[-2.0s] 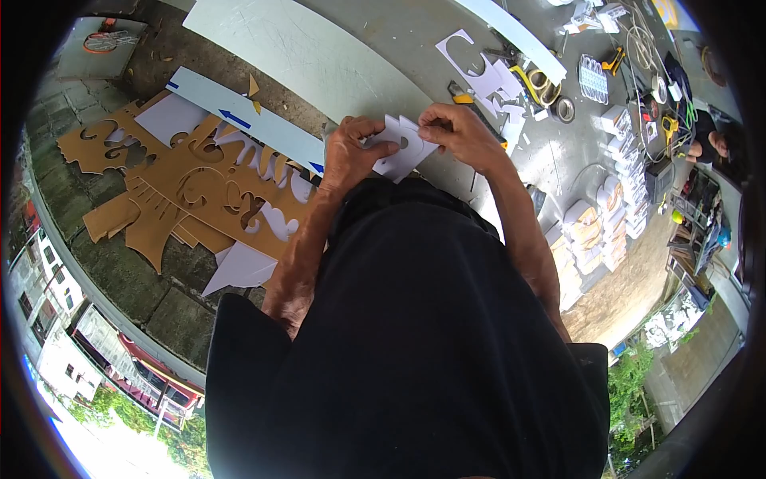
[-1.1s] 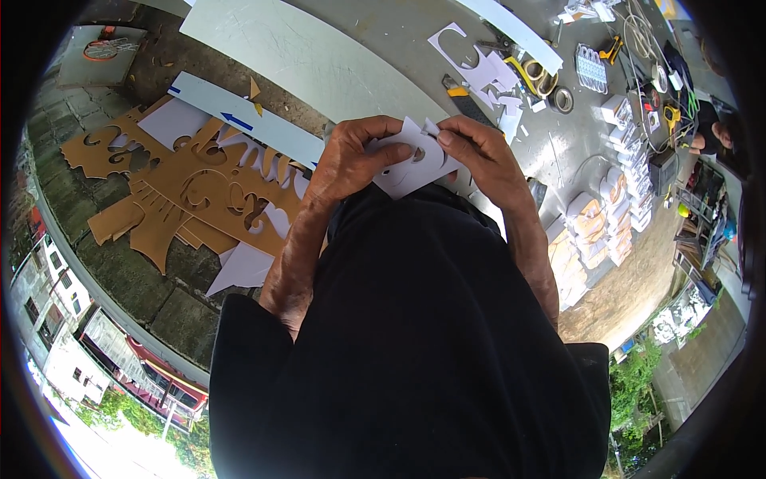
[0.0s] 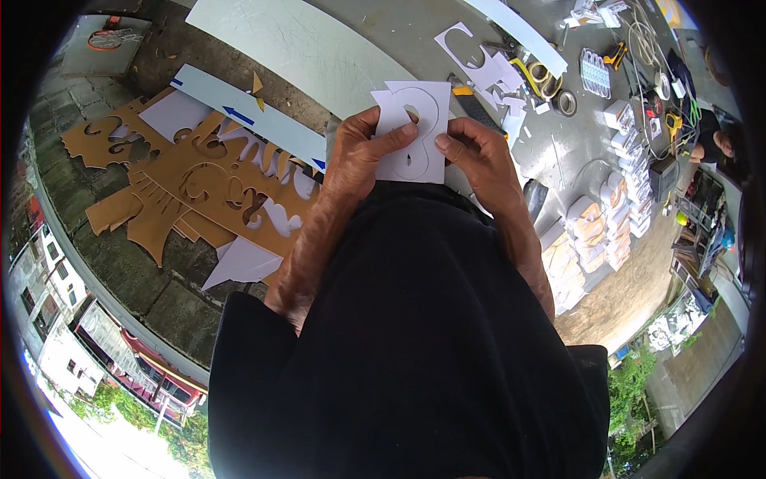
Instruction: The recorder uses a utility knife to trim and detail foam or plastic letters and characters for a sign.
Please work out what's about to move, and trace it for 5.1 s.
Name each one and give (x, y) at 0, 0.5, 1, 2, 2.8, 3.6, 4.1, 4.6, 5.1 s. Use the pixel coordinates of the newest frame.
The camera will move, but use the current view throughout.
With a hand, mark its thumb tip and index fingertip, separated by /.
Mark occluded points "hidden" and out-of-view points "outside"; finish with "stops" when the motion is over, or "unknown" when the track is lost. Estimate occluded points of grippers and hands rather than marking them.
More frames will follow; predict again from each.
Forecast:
white foam ampersand cutout: (407, 134) (408, 136) (373, 117) (422, 112) (421, 119) (445, 137) (365, 88) (375, 98) (390, 102)
long scalloped white foam offcut: (439, 120) (439, 122) (487, 116) (549, 120) stops
small curved white foam offcut: hidden hidden hidden hidden (460, 125) (467, 157) (584, 124) (561, 93) (561, 93)
left hand: (414, 133)/(412, 120) (412, 130)/(414, 119) (377, 104)/(375, 97) (412, 109)/(408, 99) (408, 109)/(411, 106) (424, 125)/(436, 121) (341, 82)/(350, 77) (356, 95)/(359, 81) (377, 97)/(377, 86)
right hand: (440, 134)/(437, 136) (439, 138)/(435, 137) (488, 125)/(484, 116) (460, 137)/(468, 136) (458, 126)/(442, 112) (479, 132)/(458, 127) (586, 123)/(585, 114) (498, 144)/(509, 139) (470, 131)/(485, 102)

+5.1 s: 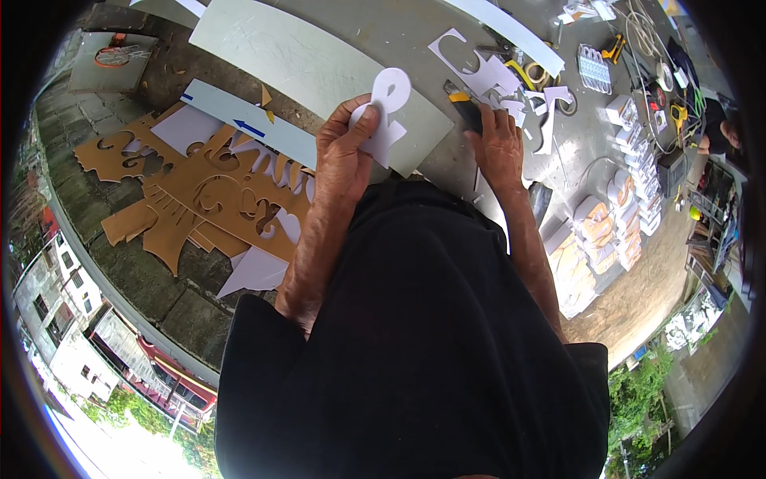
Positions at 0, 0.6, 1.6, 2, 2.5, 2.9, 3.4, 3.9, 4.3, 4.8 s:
white foam ampersand cutout: (384, 114) (411, 119) (416, 130) (418, 130) (421, 128) (424, 129) (428, 129) (434, 131) (436, 136) (445, 148)
yellow and black utility knife: (468, 111) (420, 128) (394, 140) (377, 146) (382, 135) (380, 134) (405, 131) (399, 127) (389, 122) (426, 141)
left hand: (372, 110)/(372, 99) (389, 108)/(408, 103) (400, 112)/(419, 110) unknown
right hand: (470, 136)/(483, 106) (458, 157)/(459, 144) (449, 166)/(457, 146) (449, 168)/(454, 134) (461, 163)/(461, 126) (455, 165)/(459, 131) (460, 165)/(460, 130) (462, 164)/(464, 135) (476, 169)/(471, 140) (467, 177)/(468, 155)

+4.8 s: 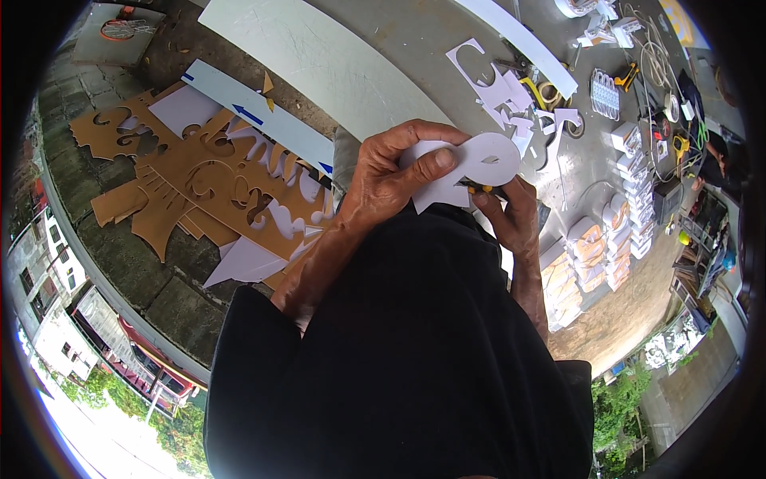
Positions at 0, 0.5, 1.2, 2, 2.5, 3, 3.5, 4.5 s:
white foam ampersand cutout: (460, 165) (462, 162) (462, 173) (457, 164) (471, 143) (464, 143) (466, 139) (395, 135)
yellow and black utility knife: (485, 189) (535, 176) (535, 179) (526, 174) (518, 169) (519, 171) (517, 170) (492, 169)
left hand: (455, 160)/(460, 136) (465, 180)/(452, 110) (463, 185)/(467, 167) (458, 188)/(464, 165) (442, 164)/(452, 126) (393, 118)/(433, 117) (389, 115)/(434, 120) (391, 112)/(397, 95)
right hand: (474, 193)/(477, 171) (525, 175)/(522, 154) (498, 180)/(516, 164) (495, 178)/(510, 162) (515, 150)/(512, 143) (511, 152)/(511, 146) (512, 151)/(511, 145) (499, 154)/(487, 152)

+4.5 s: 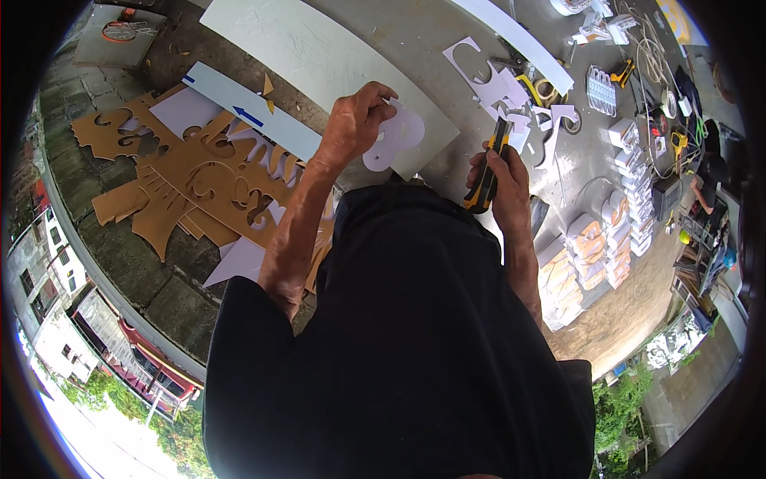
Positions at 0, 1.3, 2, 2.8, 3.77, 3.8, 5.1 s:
white foam ampersand cutout: (394, 133) (393, 115) (394, 115) (391, 112) (379, 106) stops
yellow and black utility knife: (490, 165) (437, 121) (433, 118) (460, 134) (418, 114) (417, 113) (425, 126)
left hand: (390, 110)/(395, 94) (394, 135)/(403, 119) (394, 135)/(403, 120) (405, 129)/(382, 96) (389, 132)/(388, 106) (389, 132)/(389, 105) (386, 126)/(390, 102)
right hand: (496, 151)/(485, 149) (434, 131)/(446, 130) (431, 131)/(443, 130) (454, 145)/(465, 146) (416, 124)/(428, 121) (415, 123)/(428, 120) (426, 137)/(436, 135)

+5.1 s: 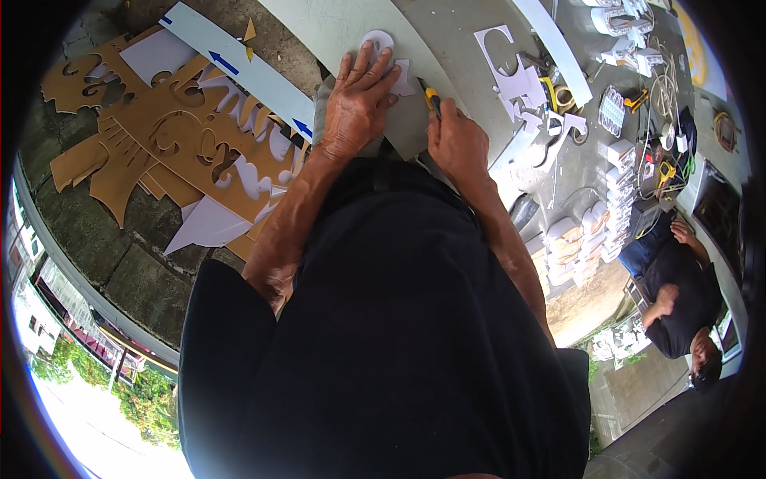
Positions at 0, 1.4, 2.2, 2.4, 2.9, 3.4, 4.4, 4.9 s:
white foam ampersand cutout: (389, 68) hidden (403, 61) (403, 61) (400, 61) (401, 61) (396, 64) (382, 69)
yellow and black utility knife: (433, 103) (430, 94) (428, 92) (426, 92) (458, 117) (464, 123) (465, 131) (474, 115)
right hand: (432, 115)/(444, 115) (433, 108)/(444, 103) (430, 106)/(442, 104) (429, 111)/(439, 109) (453, 127)/(465, 130) (459, 120)/(461, 126) (464, 129)/(462, 138) (469, 120)/(480, 119)

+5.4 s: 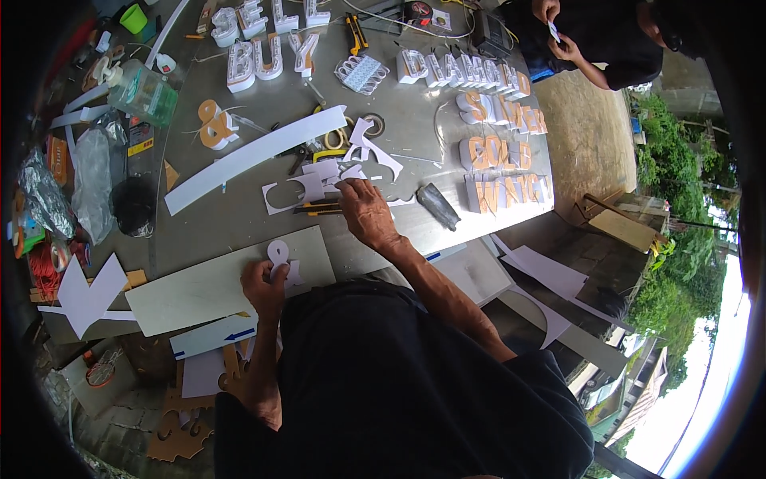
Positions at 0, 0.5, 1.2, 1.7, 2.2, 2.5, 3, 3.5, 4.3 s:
white foam ampersand cutout: (281, 263) (262, 242) (261, 238) (261, 237) (266, 235) (268, 233) (269, 235) (282, 229) (286, 235)
dark gray sanding block: (438, 206) (431, 199) (426, 193) (427, 194) (427, 193) (427, 191) (425, 194) (420, 200) (421, 203)
left hand: (284, 268)/(272, 268) (258, 244)/(259, 244) (253, 235)/(253, 234) (253, 233)/(250, 233) (259, 232)/(257, 232) (261, 230)/(259, 230) (262, 232)/(259, 232) (273, 227)/(277, 221) (279, 225)/(283, 221)
right hand: (344, 204)/(339, 189) (426, 211)/(434, 188) (417, 202)/(426, 181) (417, 203)/(426, 182) (417, 204)/(428, 182) (418, 200)/(430, 179) (417, 198)/(426, 181) (412, 192)/(417, 186) (409, 194)/(407, 192)

